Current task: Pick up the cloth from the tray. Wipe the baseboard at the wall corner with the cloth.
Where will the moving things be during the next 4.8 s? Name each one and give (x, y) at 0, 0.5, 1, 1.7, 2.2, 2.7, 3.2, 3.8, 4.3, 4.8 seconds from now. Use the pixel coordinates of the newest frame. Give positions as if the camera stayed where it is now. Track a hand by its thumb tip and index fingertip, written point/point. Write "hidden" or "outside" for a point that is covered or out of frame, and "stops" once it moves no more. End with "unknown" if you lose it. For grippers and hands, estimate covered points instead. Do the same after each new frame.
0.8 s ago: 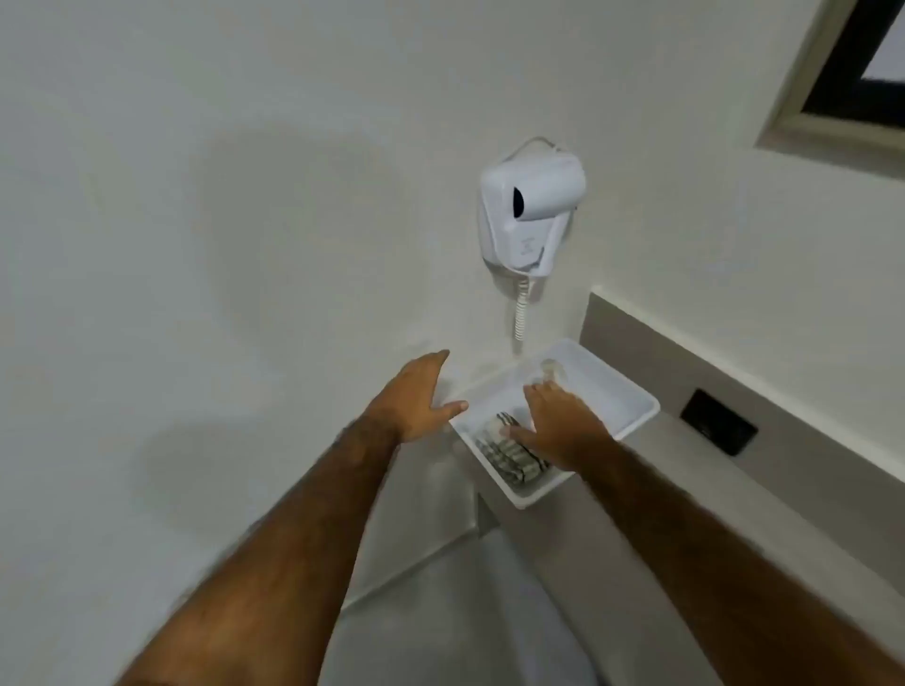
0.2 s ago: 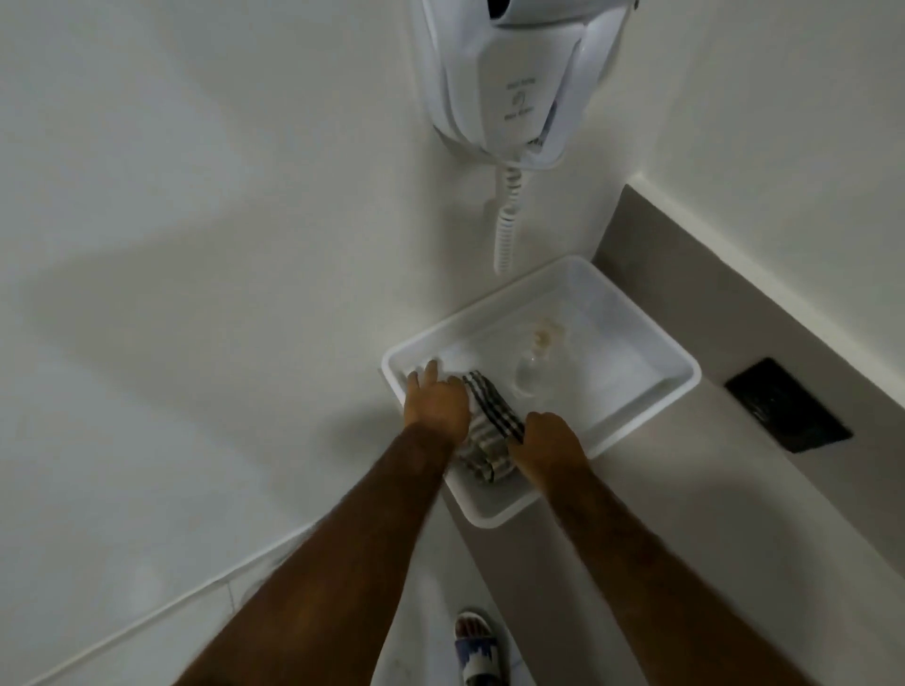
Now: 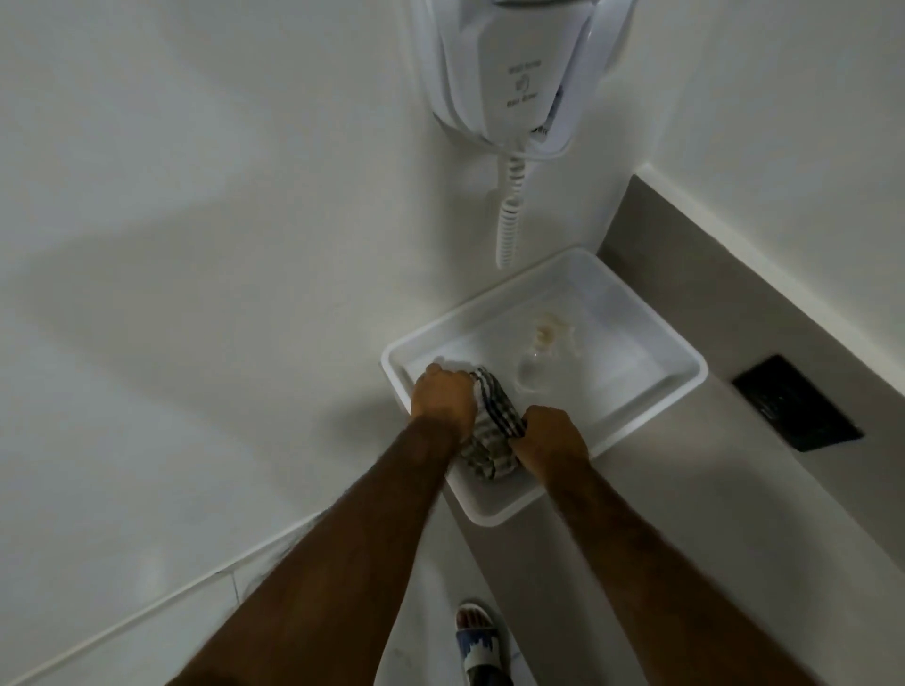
checkered cloth: (489, 426) (372, 409) outside (225, 613) (262, 577) (292, 544) (294, 542) (314, 532) (227, 575) (292, 553)
left hand: (467, 399)/(458, 391) (340, 416)/(332, 402) outside (218, 622)/(215, 611) (257, 579)/(253, 579) (280, 548)/(280, 543) (286, 547)/(281, 540) (311, 529)/(308, 534) (233, 573)/(232, 572) (284, 548)/(281, 548)
right hand: (512, 433)/(524, 433) (427, 426)/(434, 402) (48, 607)/(58, 576) (236, 600)/(236, 589) (232, 545)/(212, 544) (232, 537)/(207, 544) (259, 524)/(234, 533) (261, 523)/(236, 531) stops

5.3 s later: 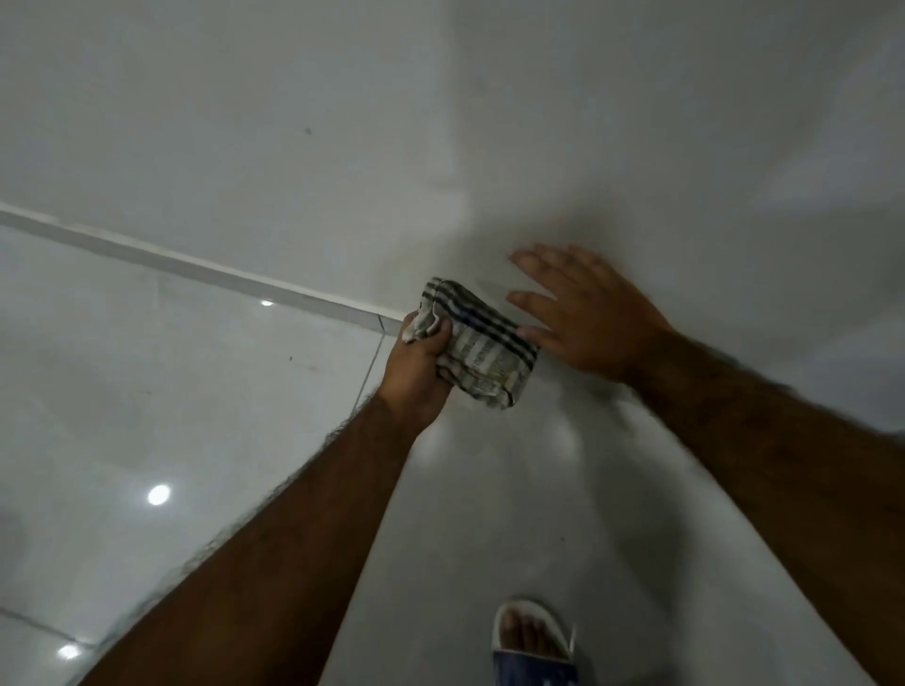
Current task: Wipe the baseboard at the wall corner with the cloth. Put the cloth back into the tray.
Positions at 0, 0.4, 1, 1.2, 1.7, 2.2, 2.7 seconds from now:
checkered cloth: (477, 344) (542, 71) hidden hidden hidden hidden hidden
left hand: (451, 330)/(451, 314) (475, 28)/(476, 61) unknown
right hand: (518, 321)/(518, 286) (569, 55)/(573, 76) unknown

